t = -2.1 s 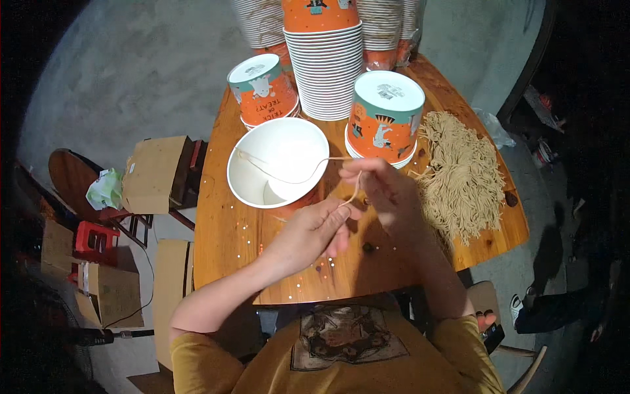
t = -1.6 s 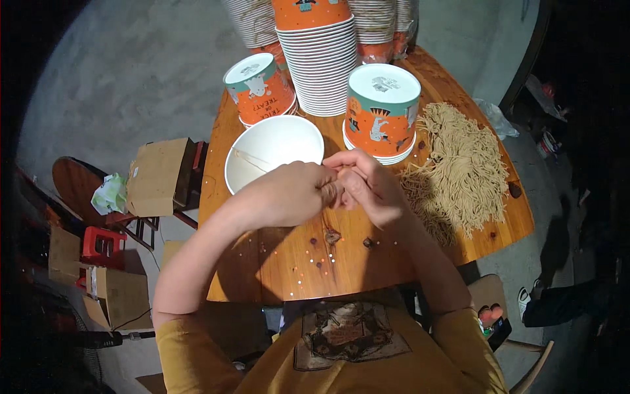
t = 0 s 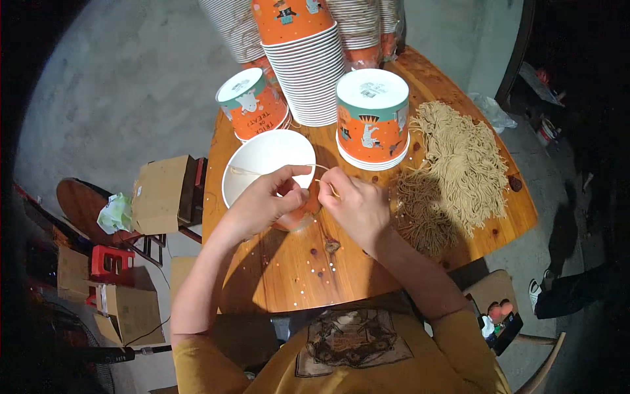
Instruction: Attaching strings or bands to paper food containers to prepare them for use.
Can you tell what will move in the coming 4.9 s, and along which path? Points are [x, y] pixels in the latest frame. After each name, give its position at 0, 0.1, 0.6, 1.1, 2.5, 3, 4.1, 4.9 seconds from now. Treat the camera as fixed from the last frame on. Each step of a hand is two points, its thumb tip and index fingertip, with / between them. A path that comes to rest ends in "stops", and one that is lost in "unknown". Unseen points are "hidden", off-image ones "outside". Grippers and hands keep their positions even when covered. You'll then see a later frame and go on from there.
orange paper bucket with white interior: [271, 175] [270, 174] [271, 176] [272, 177] [275, 177] [274, 179] [266, 186] [262, 194]
beige twine string: [317, 166] [317, 165] [317, 164] [314, 167] [314, 169] [314, 168] [310, 168] [301, 170]
left hand: [302, 196]/[308, 174] [302, 195]/[308, 173] [303, 196]/[307, 173] [304, 185]/[310, 182] [294, 191]/[294, 183] [300, 190]/[305, 184] [306, 188]/[301, 184] [297, 176]/[299, 176]
right hand: [325, 184]/[330, 183] [324, 184]/[329, 184] [323, 181]/[331, 181] [321, 183]/[329, 180] [324, 191]/[327, 194] [319, 186]/[322, 189] [315, 188]/[319, 194] [319, 181]/[311, 170]

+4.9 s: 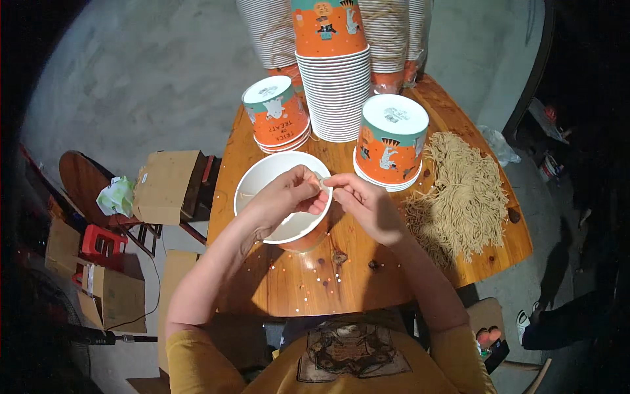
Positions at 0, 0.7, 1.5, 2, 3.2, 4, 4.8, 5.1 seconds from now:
orange paper bucket with white interior: [285, 199] [285, 199] [288, 202] [288, 205] [284, 199] [295, 210] [297, 206] [298, 205]
beige twine string: [321, 181] [339, 196] [328, 180] [328, 185] [325, 180] [322, 216] [345, 206] [336, 202]
left hand: [317, 187]/[318, 187] [322, 191]/[333, 179] [317, 206]/[324, 196] [326, 208]/[328, 198] [322, 201]/[323, 192] [325, 196]/[332, 199] [337, 206]/[336, 210] [340, 202]/[340, 203]
right hand: [337, 194]/[330, 182] [354, 186]/[347, 173] [338, 217]/[342, 207] [344, 209]/[349, 205] [321, 190]/[321, 197] [353, 222]/[357, 218] [360, 221]/[359, 207] [340, 202]/[336, 200]

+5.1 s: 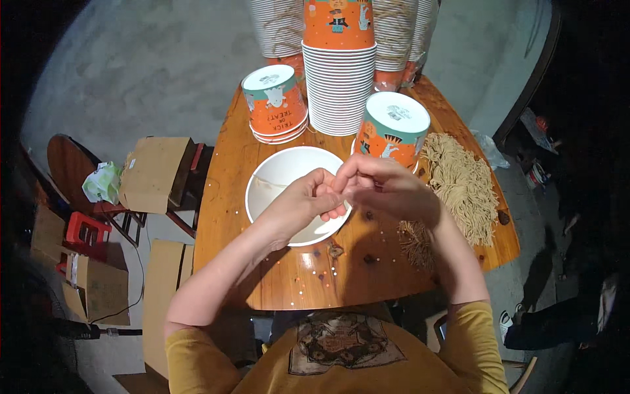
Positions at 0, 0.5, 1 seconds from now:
beige twine string: [340, 195] [325, 177] [341, 177]
right hand: [347, 194]/[342, 192] [342, 175]/[340, 170] [354, 200]/[361, 193]

